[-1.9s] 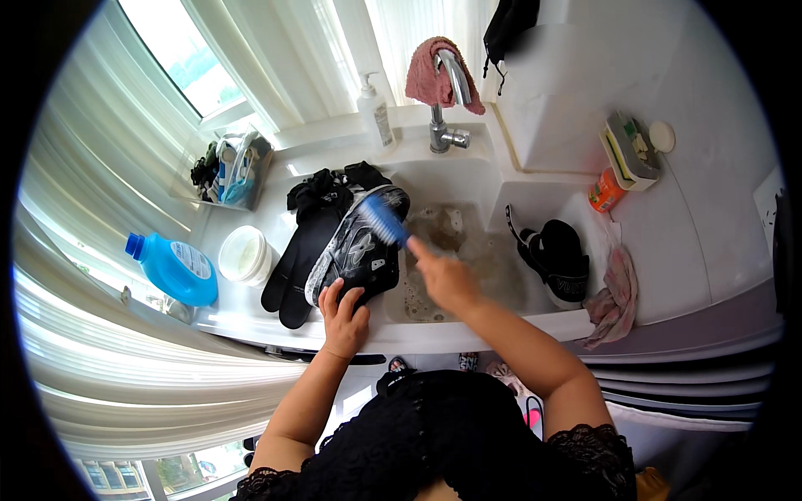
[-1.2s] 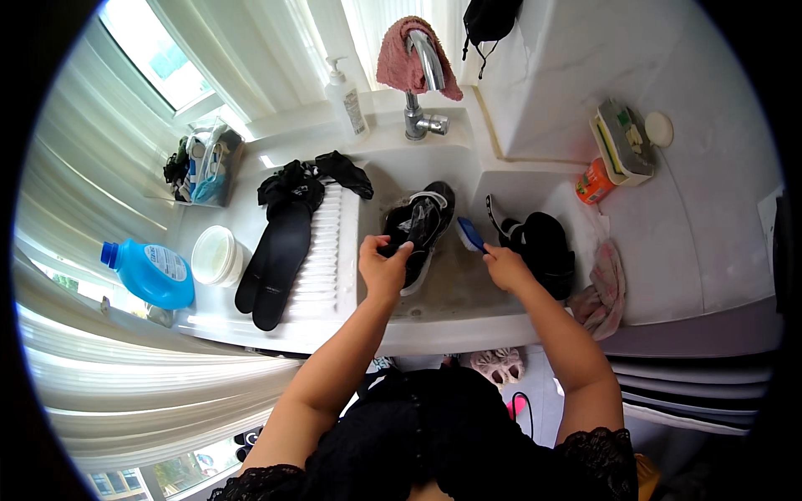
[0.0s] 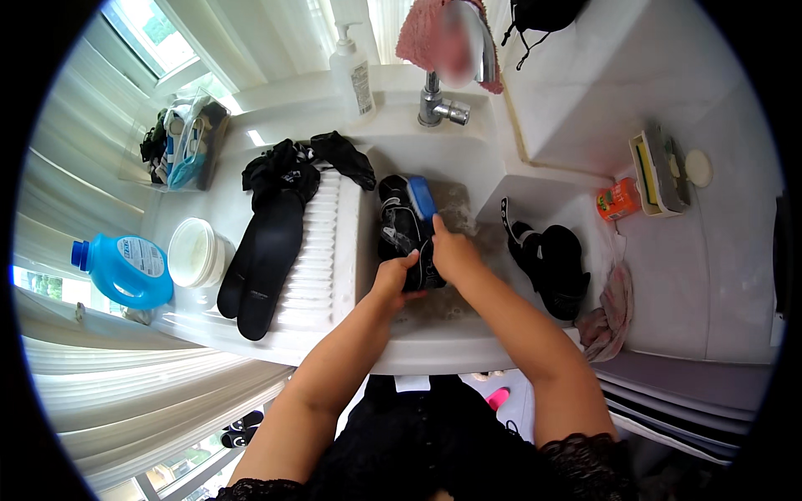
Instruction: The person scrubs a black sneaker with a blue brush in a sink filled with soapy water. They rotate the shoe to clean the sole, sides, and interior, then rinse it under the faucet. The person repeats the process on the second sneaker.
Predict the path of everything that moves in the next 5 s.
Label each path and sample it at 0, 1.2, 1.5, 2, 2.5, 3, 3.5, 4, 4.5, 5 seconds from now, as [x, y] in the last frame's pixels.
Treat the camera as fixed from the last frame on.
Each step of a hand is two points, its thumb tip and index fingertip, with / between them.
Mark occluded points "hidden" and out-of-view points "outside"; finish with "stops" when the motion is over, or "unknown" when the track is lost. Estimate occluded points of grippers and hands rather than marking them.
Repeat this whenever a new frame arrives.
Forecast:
black sneaker with white trim: [405, 233] [428, 237] [429, 232] [422, 231] [426, 231] [429, 230] [431, 234] [434, 230] [433, 230] [443, 245]
blue scrubbing brush: [424, 202] [440, 247] [439, 232] [427, 239] [436, 268] [437, 263] [470, 265] [462, 262] [455, 260] [449, 258]
left hand: [415, 252]/[421, 257] [428, 301]/[422, 286] [435, 306]/[432, 291] [436, 297]/[431, 289] [433, 297]/[429, 287] [433, 296]/[429, 287] [433, 248]/[430, 246] [433, 228]/[419, 229] stops
right hand: [439, 247]/[439, 225] [451, 273]/[449, 258] [449, 263]/[449, 245] [446, 275]/[444, 253] [453, 293]/[452, 270] [457, 289]/[453, 270] [491, 304]/[489, 282] [436, 262]/[436, 253] [441, 250]/[440, 237] [456, 269]/[455, 261]

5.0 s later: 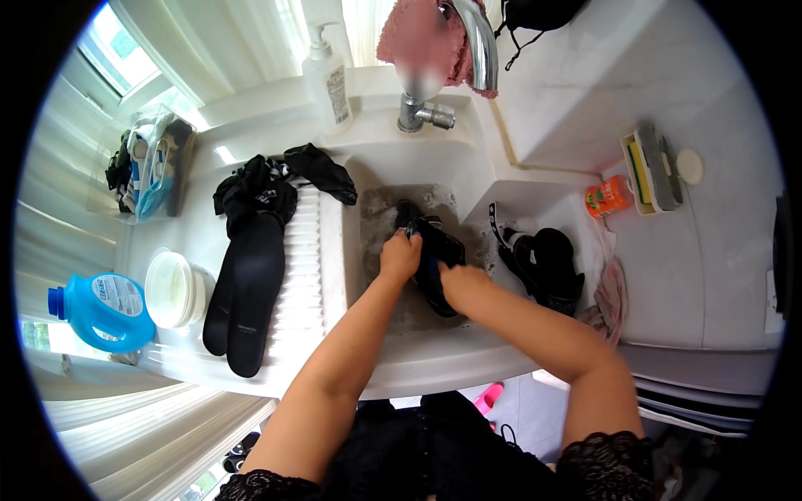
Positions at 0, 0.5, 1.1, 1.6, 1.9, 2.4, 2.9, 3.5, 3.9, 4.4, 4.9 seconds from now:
black sneaker with white trim: [431, 253] [429, 250] [428, 238] [431, 246] [428, 256] [422, 249] [394, 244] [396, 241] [394, 244] stops
blue scrubbing brush: [439, 267] [440, 271] [452, 270] [464, 269] [473, 268] [489, 261] [453, 274] [424, 241] [422, 225] [446, 275] [443, 269]
left hand: [416, 233]/[404, 234] [416, 232]/[402, 230] [419, 231]/[401, 225] [422, 232]/[404, 227] [415, 234]/[397, 227] [450, 306]/[438, 290] [403, 266]/[404, 268] [403, 260]/[408, 265] [398, 267]/[402, 269] stops
right hand: [447, 278]/[444, 269] [456, 283]/[452, 272] [433, 260]/[432, 257] [447, 269]/[445, 263] [498, 300]/[491, 283] [510, 294]/[505, 271] [473, 311]/[469, 290] [443, 284]/[441, 260] [439, 254]/[437, 241] [471, 303]/[467, 279] [468, 307]/[466, 287]

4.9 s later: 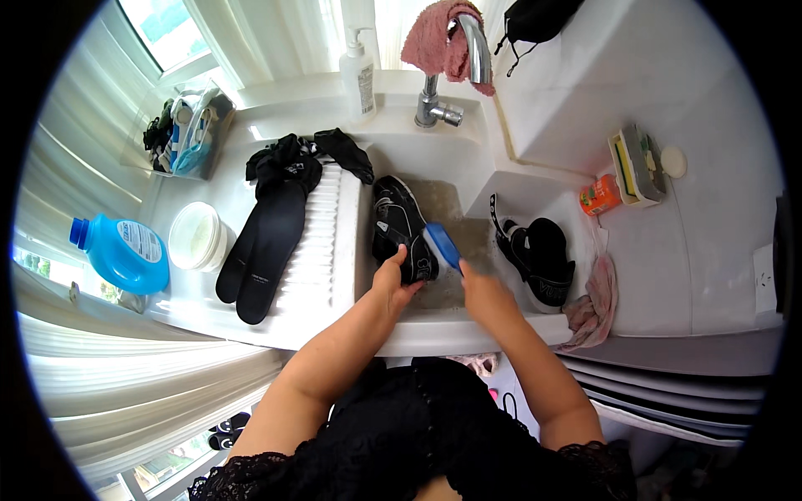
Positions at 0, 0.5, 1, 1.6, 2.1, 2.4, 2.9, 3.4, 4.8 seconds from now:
black sneaker with white trim: [401, 228] [400, 226] [402, 228] [421, 219] [420, 214] [420, 213] [418, 199] [419, 216] [400, 210]
blue scrubbing brush: [445, 248] [430, 254] [409, 228] [480, 259] [463, 206] [462, 218] [480, 241] [427, 223] [406, 218]
left hand: [403, 245]/[407, 251] [396, 241]/[407, 248] [391, 241]/[407, 248] [408, 228]/[424, 234] [412, 227]/[431, 230] [412, 227]/[431, 229] [384, 212]/[414, 207] [381, 221]/[414, 224] [358, 217]/[376, 211]
right hand: [465, 284]/[465, 267] [455, 292]/[453, 269] [431, 270]/[426, 247] [485, 277]/[488, 266] [471, 266]/[473, 238] [478, 277]/[475, 246] [492, 268]/[492, 254] [455, 277]/[455, 248] [433, 268]/[430, 244]

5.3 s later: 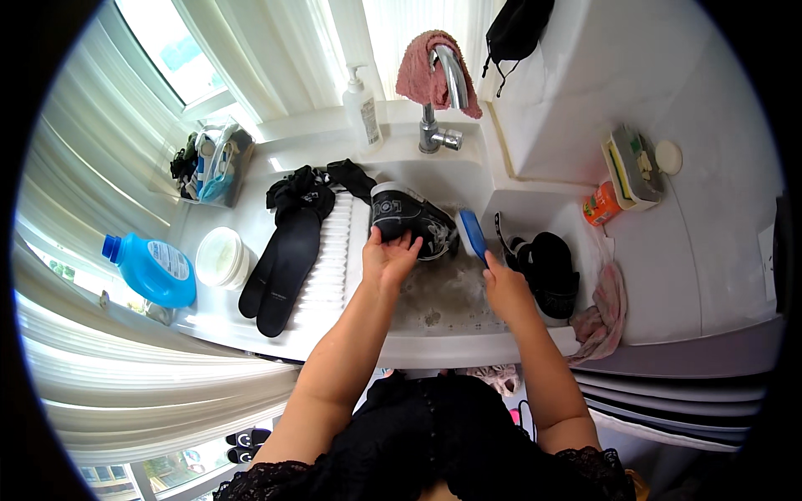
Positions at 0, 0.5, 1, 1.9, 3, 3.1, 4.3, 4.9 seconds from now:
black sneaker with white trim: [411, 220] [421, 213] [406, 228] [401, 231] [427, 269] [428, 269] [429, 239] [432, 257]
blue scrubbing brush: [475, 237] [459, 231] [432, 242] [470, 243] [462, 253] [467, 251] [461, 228] [460, 254]
left hand: [372, 226]/[392, 218] [392, 212]/[408, 209] [366, 235]/[382, 230] [425, 235]/[408, 243] [433, 262]/[440, 259] [433, 264]/[440, 261] [401, 250]/[416, 239] [418, 249]/[430, 246]
right hand: [483, 274]/[483, 256] [468, 274]/[468, 254] [452, 283]/[450, 264] [476, 283]/[476, 268] [485, 280]/[484, 266] [483, 280]/[483, 265] [478, 278]/[476, 252] [479, 293]/[476, 272]

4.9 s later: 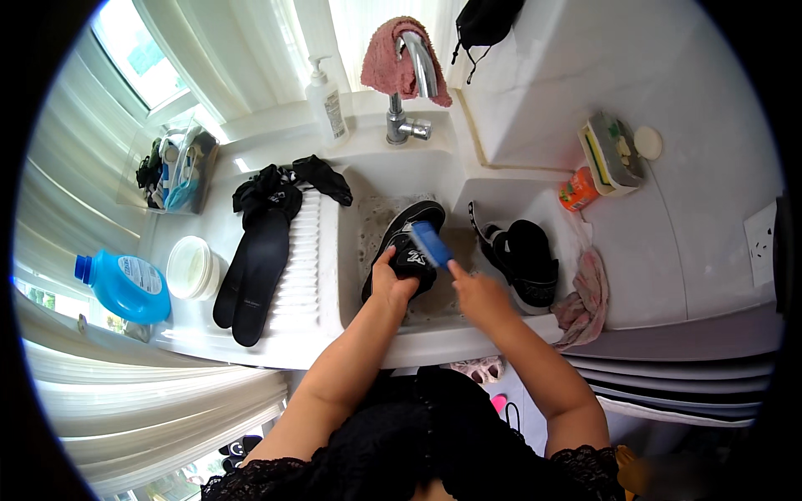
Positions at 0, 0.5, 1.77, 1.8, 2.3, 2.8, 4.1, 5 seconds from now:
black sneaker with white trim: [405, 250] [408, 259] [388, 253] [391, 252] [394, 254] [392, 234] [383, 222] [317, 187]
blue scrubbing brush: [434, 247] [445, 233] [411, 223] [415, 222] [406, 223] [417, 241] [439, 243] [421, 228]
left hand: [390, 243]/[402, 239] [406, 259]/[411, 258] [392, 262]/[385, 265] [392, 260]/[387, 264] [375, 251]/[386, 252] [373, 245]/[388, 237] [356, 244]/[367, 232] [286, 213]/[300, 185]
right hand: [456, 285]/[452, 264] [457, 268]/[453, 251] [422, 254]/[419, 242] [423, 251]/[422, 238] [419, 249]/[420, 235] [438, 282]/[435, 259] [459, 286]/[456, 265] [438, 269]/[435, 246]

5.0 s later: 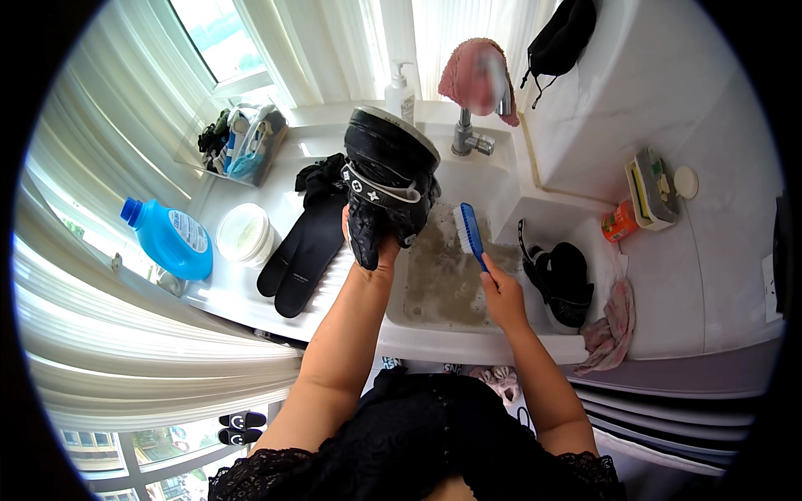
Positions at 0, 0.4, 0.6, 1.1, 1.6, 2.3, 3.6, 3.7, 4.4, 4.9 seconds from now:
black sneaker with white trim: [388, 179] [383, 167] [361, 165] [355, 167] [355, 177] stops
blue scrubbing brush: [474, 235] [481, 240] [478, 245] [465, 253] [548, 250] [447, 232] [450, 254] [442, 254] [475, 248] [475, 257]
black sneaker with loose strap: [559, 281] [559, 281] [559, 281] [559, 281] [558, 278] [460, 257] [436, 267] [437, 268] [443, 261] [442, 260]
left hand: [354, 198]/[372, 175] [343, 160]/[359, 148] [327, 161]/[343, 154] [324, 151]/[341, 146] [492, 272]/[489, 264] [459, 269]/[442, 262] [443, 301]/[432, 295] [444, 301]/[432, 296] [455, 280]/[448, 284] [454, 284]/[448, 283]
right hand: [484, 276]/[484, 255] [490, 280]/[492, 260] [488, 285]/[489, 265] [478, 294]/[480, 271] [562, 297]/[574, 277] [455, 285]/[468, 266] [466, 287]/[461, 268] [467, 287]/[461, 269] [486, 285]/[484, 264] [491, 292]/[488, 274]

